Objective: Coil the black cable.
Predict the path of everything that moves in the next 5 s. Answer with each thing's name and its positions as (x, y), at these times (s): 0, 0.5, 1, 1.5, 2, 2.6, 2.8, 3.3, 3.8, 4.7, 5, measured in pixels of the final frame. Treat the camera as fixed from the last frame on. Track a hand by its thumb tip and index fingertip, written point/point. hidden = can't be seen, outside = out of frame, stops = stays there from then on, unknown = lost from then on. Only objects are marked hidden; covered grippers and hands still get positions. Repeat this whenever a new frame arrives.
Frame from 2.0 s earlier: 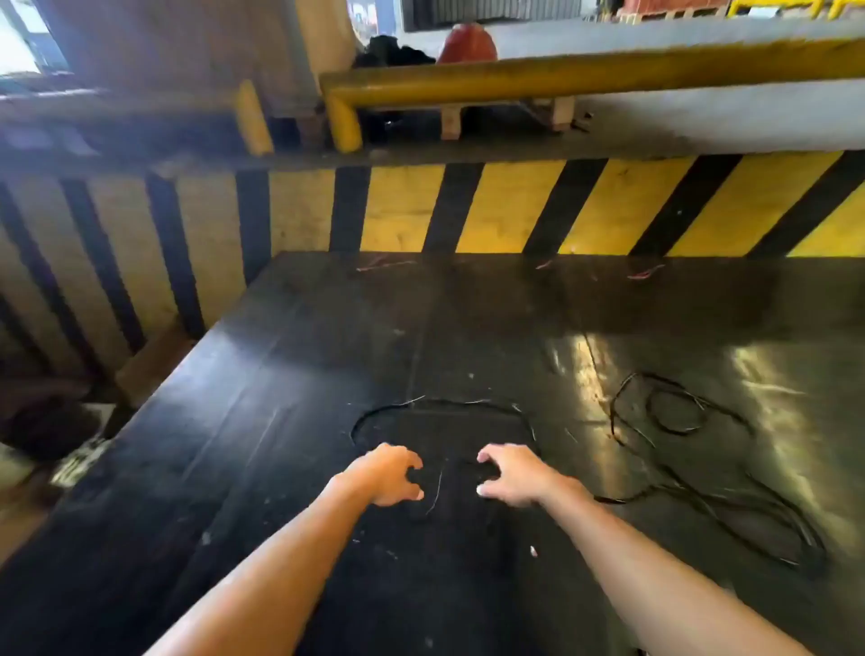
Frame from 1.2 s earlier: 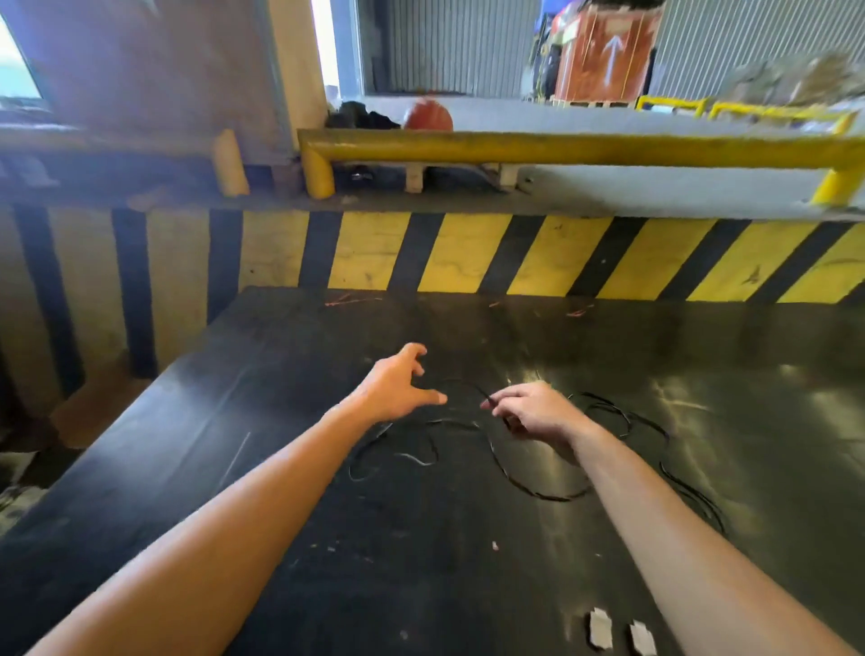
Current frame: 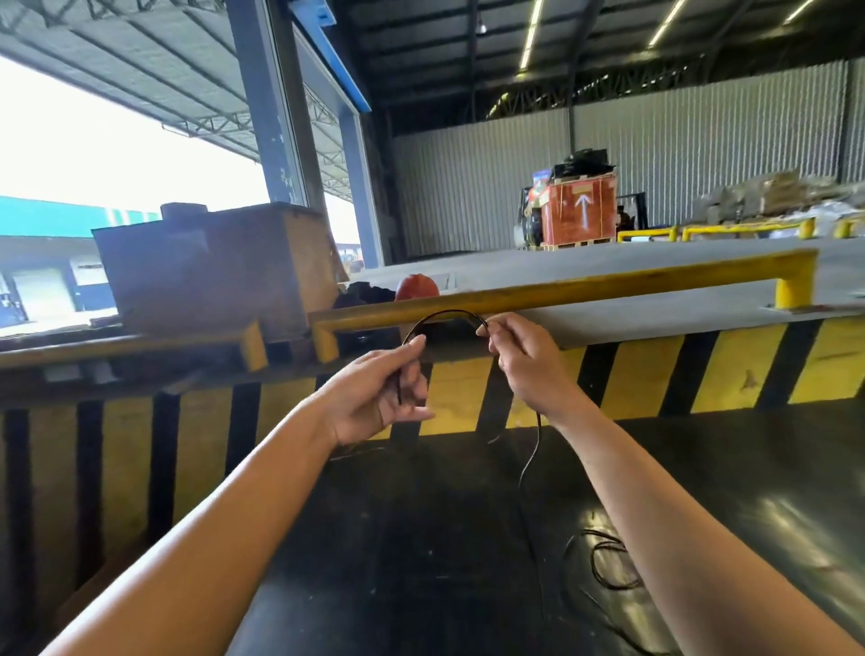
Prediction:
black cable: (534, 473) (533, 502) (428, 389) (409, 426) (411, 390) (429, 397) (417, 358) (419, 435) (362, 390) (335, 318) (388, 435)
left hand: (422, 338)/(417, 373) (419, 328)/(431, 329) (435, 327)/(482, 326) (401, 403)/(420, 419) (402, 307)/(422, 304) (431, 347)/(475, 353) (396, 296)/(428, 291) (439, 386)/(473, 407) (389, 340)/(391, 363) (314, 269)/(344, 263) (411, 398)/(426, 430)
right hand: (491, 325)/(474, 334) (448, 419)/(445, 434) (451, 418)/(448, 445) (473, 387)/(491, 399) (420, 471)/(429, 494) (465, 393)/(467, 405) (411, 465)/(415, 476) (473, 344)/(487, 353) (435, 416)/(444, 429) (450, 441)/(459, 464) (488, 325)/(490, 345)

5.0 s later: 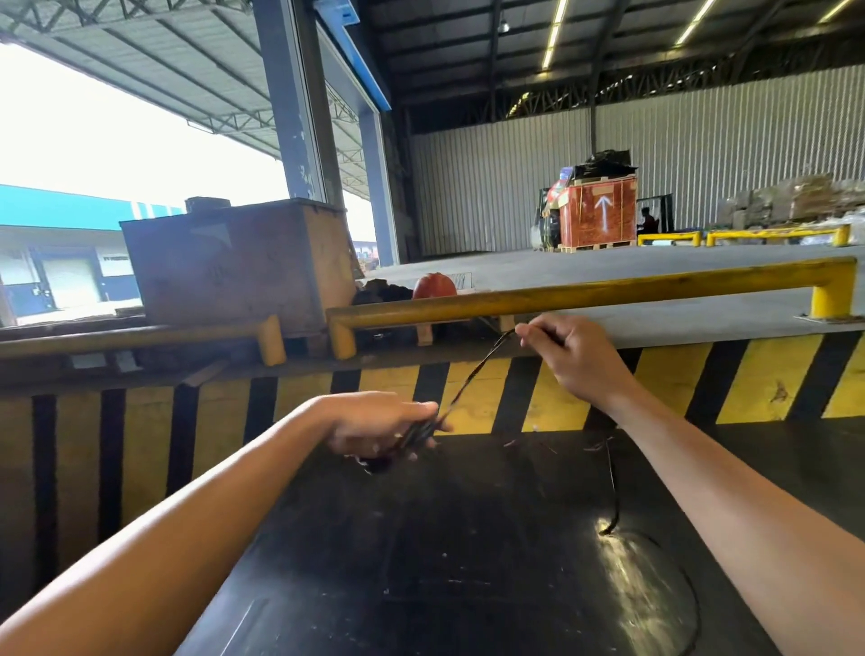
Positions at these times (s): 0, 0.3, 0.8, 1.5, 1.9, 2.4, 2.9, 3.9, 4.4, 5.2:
black cable: (412, 436) (471, 326) (388, 412) (431, 327) (460, 410) (408, 391) (480, 324) (474, 373) (481, 380) (501, 427)
left hand: (437, 399)/(451, 433) (460, 273)/(512, 271) (407, 390)/(402, 411) (431, 283)/(457, 294) (479, 357)/(522, 383) (435, 348)/(444, 366) (457, 271)/(499, 275) (469, 314)/(475, 351) (455, 318)/(474, 366) (534, 361)/(501, 407)
right hand: (519, 327)/(520, 347) (484, 379)/(488, 413) (506, 404)/(515, 420) (484, 428)/(491, 446) (511, 355)/(510, 375) (486, 398)/(494, 427) (457, 446)/(456, 460) (502, 374)/(479, 379) (504, 369)/(472, 379) (515, 397)/(504, 375)

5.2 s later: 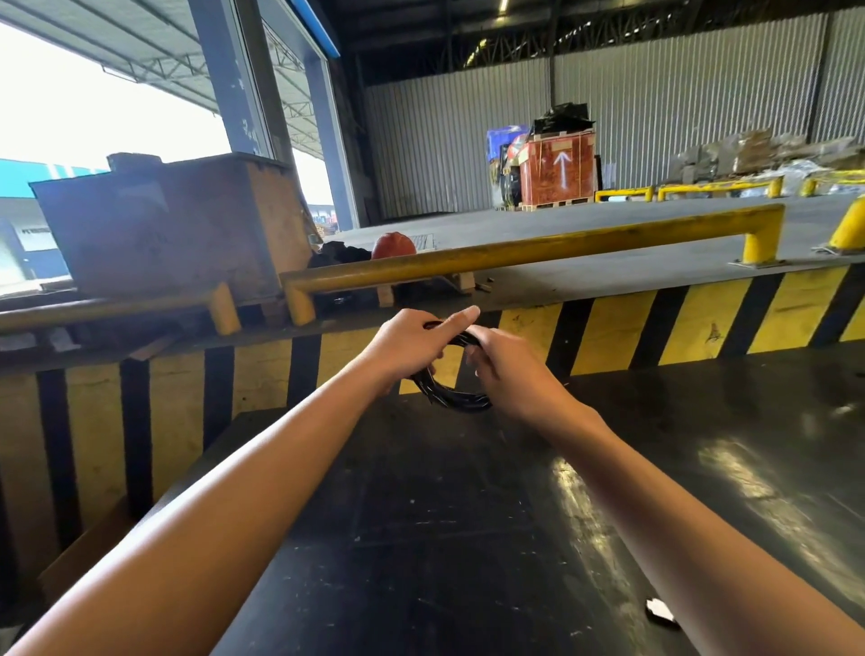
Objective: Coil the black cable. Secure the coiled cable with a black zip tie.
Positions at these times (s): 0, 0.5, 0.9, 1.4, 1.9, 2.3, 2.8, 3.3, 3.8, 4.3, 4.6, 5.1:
black cable: (451, 371) (497, 459) (502, 519) (493, 536) (520, 476) (519, 457) (508, 441) (503, 441) (514, 424) (524, 419) (529, 423) (531, 429)
black cable tie with tab: (661, 613) (661, 613) (661, 608) (630, 573) (569, 409) (557, 386) (565, 382) (583, 350) (560, 377) (567, 369) (563, 376) (562, 386)
left hand: (479, 304)/(451, 351) (505, 400)/(506, 405) (523, 482)/(528, 480) (518, 499)/(524, 501) (556, 430)/(558, 424) (553, 400)/(555, 410) (544, 386)/(551, 393) (538, 386)/(537, 393) (532, 361)/(531, 356) (530, 348)/(534, 353) (527, 350)/(530, 354) (542, 365)/(526, 369)
right hand: (464, 341)/(454, 321) (502, 428)/(491, 429) (655, 597)/(670, 606) (629, 576)/(641, 585) (563, 408)/(570, 403) (556, 381)/(551, 379) (561, 361)/(556, 365) (577, 354)/(585, 337) (540, 386)/(533, 378) (537, 378)/(526, 375) (516, 387)/(534, 371) (543, 382)/(538, 389)

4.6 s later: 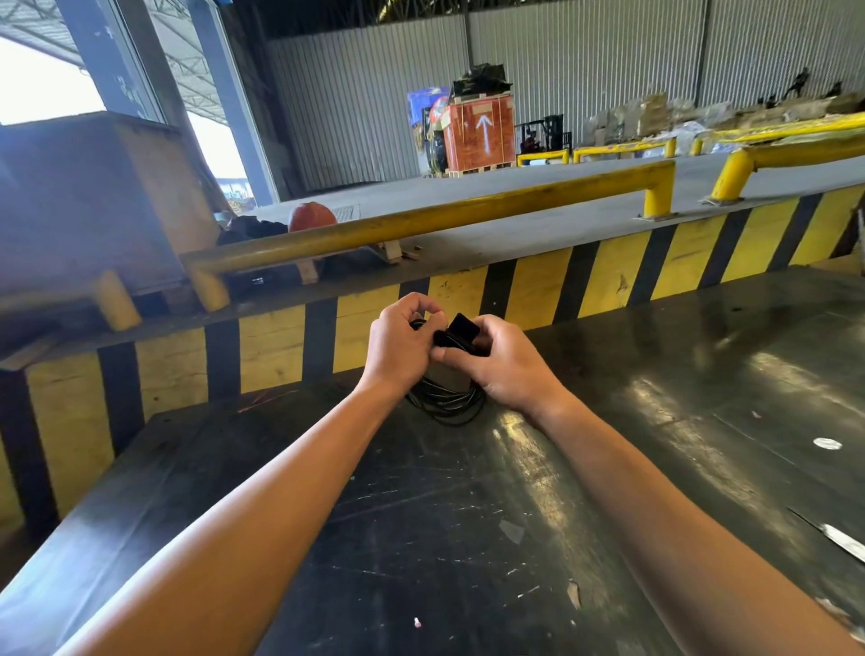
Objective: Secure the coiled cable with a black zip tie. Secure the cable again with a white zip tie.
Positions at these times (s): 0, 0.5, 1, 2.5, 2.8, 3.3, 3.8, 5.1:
black cable: (446, 384) (450, 390) (452, 425) (420, 432) (409, 417) (395, 412) (405, 408) (443, 356)
black cable tie with tab: (461, 331) (465, 340) (485, 409) (457, 430) (439, 412) (423, 418) (433, 427) (476, 385)
cable tie with white tab: outside outside outside (453, 390) (430, 376) (424, 372) (433, 371) (486, 316)
left hand: (441, 312)/(444, 315) (455, 325)/(442, 331) (448, 415)/(446, 393) (440, 373)/(454, 385) (425, 355)/(435, 370) (422, 352)/(428, 375) (428, 355)/(432, 369) (431, 357)/(438, 353)
right hand: (428, 350)/(448, 332) (457, 342)/(454, 350) (491, 402)/(488, 417) (456, 383)/(454, 393) (430, 377)/(437, 376) (428, 367)/(430, 367) (437, 360)/(429, 352) (468, 328)/(476, 318)

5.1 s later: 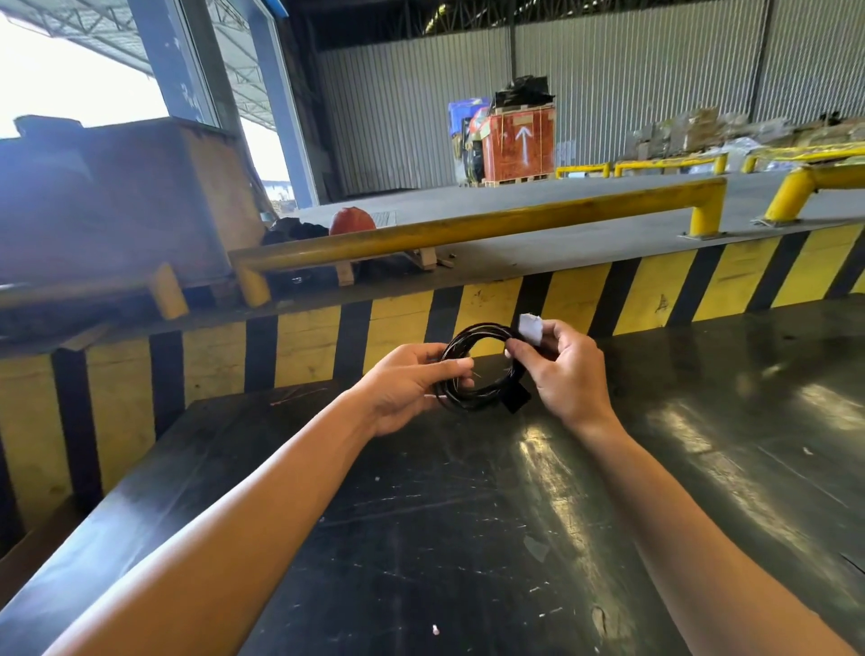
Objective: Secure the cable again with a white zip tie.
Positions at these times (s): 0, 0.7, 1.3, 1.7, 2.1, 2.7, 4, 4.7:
black cable: (481, 365) (482, 369) (489, 386) (497, 379) (495, 393) (464, 449) (448, 511) (448, 472)
black cable tie with tab: (514, 396) (511, 403) (516, 425) (526, 421) (507, 441) (465, 493) (425, 544) (453, 517)
cable tie with white tab: (530, 329) (509, 348) (505, 359) (516, 363) (511, 376) (483, 636) (450, 504) (458, 458)
left hand: (471, 366)/(476, 362) (471, 351)/(476, 335) (476, 365)/(491, 352) (484, 361)/(499, 346) (484, 374)/(498, 357) (461, 427)/(470, 420) (437, 487)/(458, 487) (454, 456)/(465, 456)
right hand: (509, 339)/(517, 329) (496, 357)/(487, 352) (497, 368)/(486, 358) (514, 367)/(507, 350) (520, 360)/(517, 355) (519, 473)/(517, 479) (471, 496)/(469, 512) (463, 439)/(465, 437)

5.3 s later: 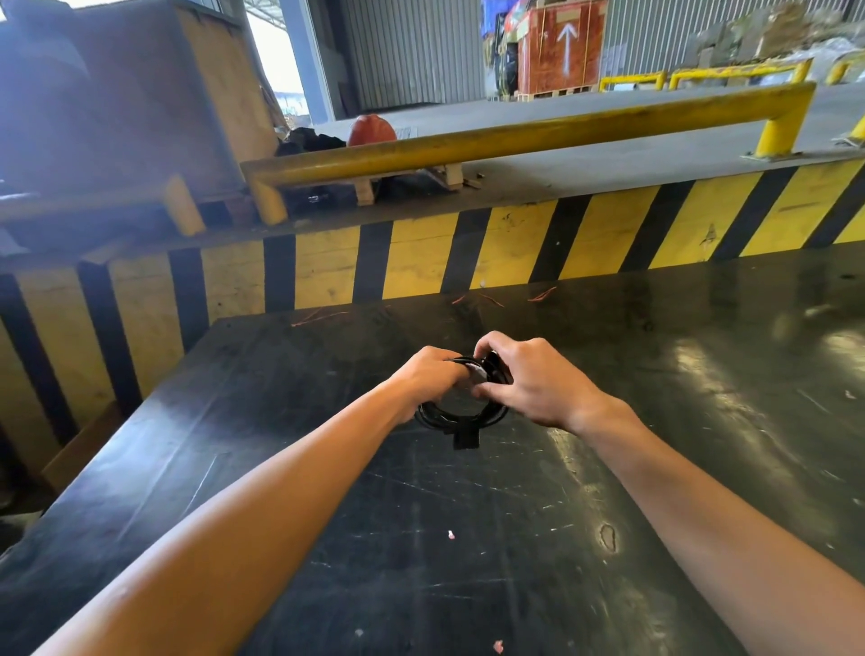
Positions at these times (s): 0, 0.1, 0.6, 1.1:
black cable: (461, 396) (463, 400) (473, 399) (479, 413)
cable tie with white tab: (478, 371) (479, 373) (487, 368) (502, 393)
left hand: (464, 379)/(476, 385) (463, 380)/(471, 388) (488, 387)/(481, 389) (466, 428)/(461, 423)
right hand: (470, 386)/(477, 358) (475, 375)/(484, 366) (490, 359)/(488, 355) (508, 387)/(513, 383)

